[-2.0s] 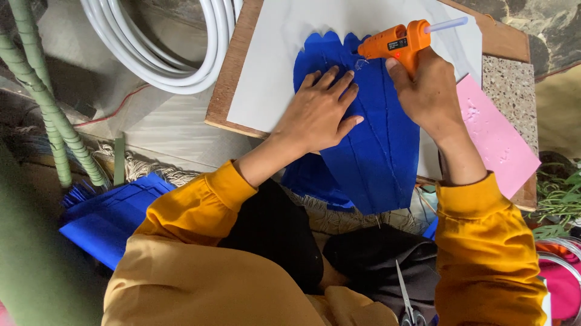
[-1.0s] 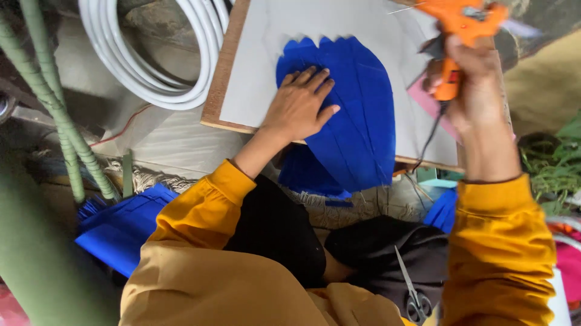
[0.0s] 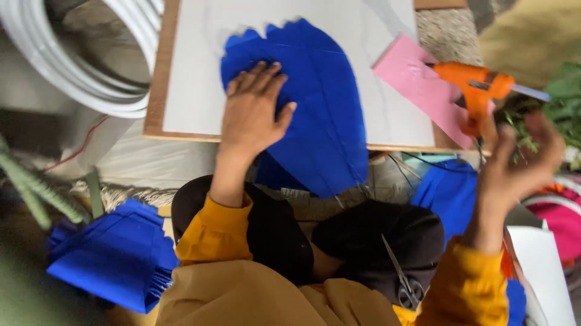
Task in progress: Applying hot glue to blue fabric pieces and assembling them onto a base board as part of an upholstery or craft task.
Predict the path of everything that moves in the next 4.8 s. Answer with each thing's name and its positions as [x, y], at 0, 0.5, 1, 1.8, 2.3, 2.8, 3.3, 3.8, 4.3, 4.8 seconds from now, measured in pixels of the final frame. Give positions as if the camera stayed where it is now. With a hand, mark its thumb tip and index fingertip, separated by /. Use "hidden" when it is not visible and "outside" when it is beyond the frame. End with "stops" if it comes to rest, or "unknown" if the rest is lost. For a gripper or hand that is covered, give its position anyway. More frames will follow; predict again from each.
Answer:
orange hot glue gun: [477, 87] [477, 87] [477, 87] [477, 87] [477, 87] [477, 87] [500, 88] [531, 91] [575, 94] [389, 36]
scalloped blue fabric petal: [304, 104] [273, 102] [271, 104] [270, 110] [270, 124] [309, 126] [337, 208] [337, 208] [324, 89] [304, 93]
left hand: [292, 102]/[281, 76] [287, 104]/[276, 77] [287, 104]/[276, 69] [289, 101]/[279, 60] [293, 98]/[278, 60] [289, 78]/[292, 46] unknown
right hand: [494, 127]/[512, 120] [323, 125]/[312, 111] [331, 116]/[318, 97] [327, 119]/[315, 101] [327, 120]/[314, 102] [463, 180]/[463, 154] [461, 120]/[453, 117] [463, 111]/[457, 102] [566, 117]/[555, 100] [373, 56]/[362, 48]

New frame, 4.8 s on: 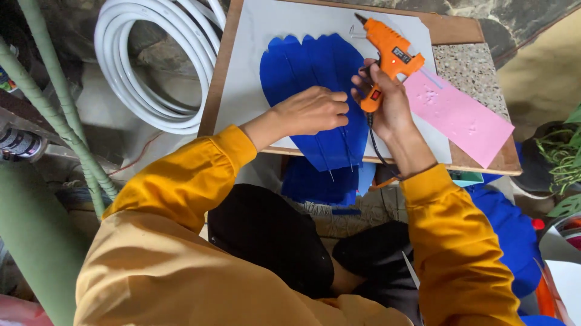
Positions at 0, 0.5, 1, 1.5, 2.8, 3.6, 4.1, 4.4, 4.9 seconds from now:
orange hot glue gun: [392, 54] [376, 61] [369, 41] [341, 41] [338, 39] [332, 38] [338, 43] [340, 49] [346, 64]
scalloped blue fabric petal: [318, 95] [317, 92] [318, 90] [314, 87] [312, 87] [309, 88] [310, 89] [310, 87] [312, 84]
left hand: [331, 113]/[331, 120] [321, 106]/[327, 105] [317, 101]/[315, 91] [315, 99]/[312, 91] [312, 99]/[310, 90] stops
right hand: [376, 68]/[368, 63] [359, 75]/[355, 72] [352, 60]/[355, 57] [332, 52]/[341, 54] [333, 50]/[342, 59] [328, 42]/[340, 52] [333, 51]/[350, 63] [335, 58]/[353, 70] [340, 75]/[362, 86]

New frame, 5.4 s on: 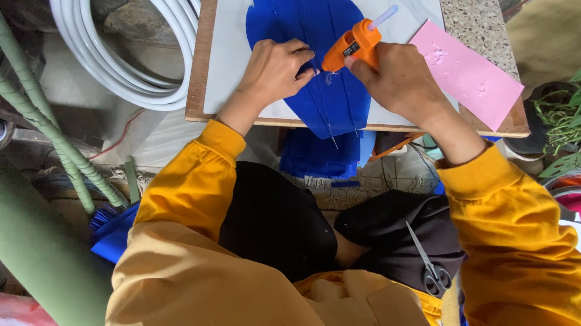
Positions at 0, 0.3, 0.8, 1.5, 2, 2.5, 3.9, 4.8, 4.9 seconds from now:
orange hot glue gun: [356, 47] [361, 58] [373, 79] [386, 96] [390, 105] [401, 114] [511, 63] [504, 70] [504, 70]
left hand: [308, 66]/[307, 53] [307, 64]/[306, 53] [309, 62]/[304, 50] [304, 56]/[300, 43] [305, 54]/[299, 41] [304, 53]/[300, 39] [310, 54]/[304, 42] [284, 28]/[283, 3] [285, 27]/[283, 3]
right hand: [354, 62]/[378, 74] [358, 74]/[382, 84] [369, 94]/[394, 105] [382, 108]/[407, 119] [386, 117]/[415, 128] [395, 125]/[410, 131] [504, 98]/[531, 74] [361, 87]/[361, 79] [368, 85]/[368, 77]

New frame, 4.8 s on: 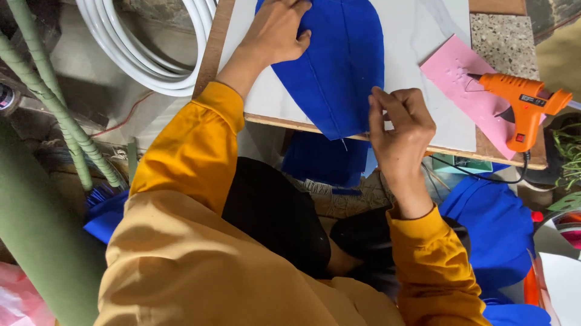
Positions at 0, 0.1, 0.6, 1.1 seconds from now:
left hand: [304, 28]/[306, 2] [305, 27]/[306, 3] [306, 26]/[302, 11] [304, 26]/[297, 20]
right hand: [375, 99]/[376, 90] [383, 97]/[384, 88] [382, 106]/[384, 99] [359, 117]/[359, 105]

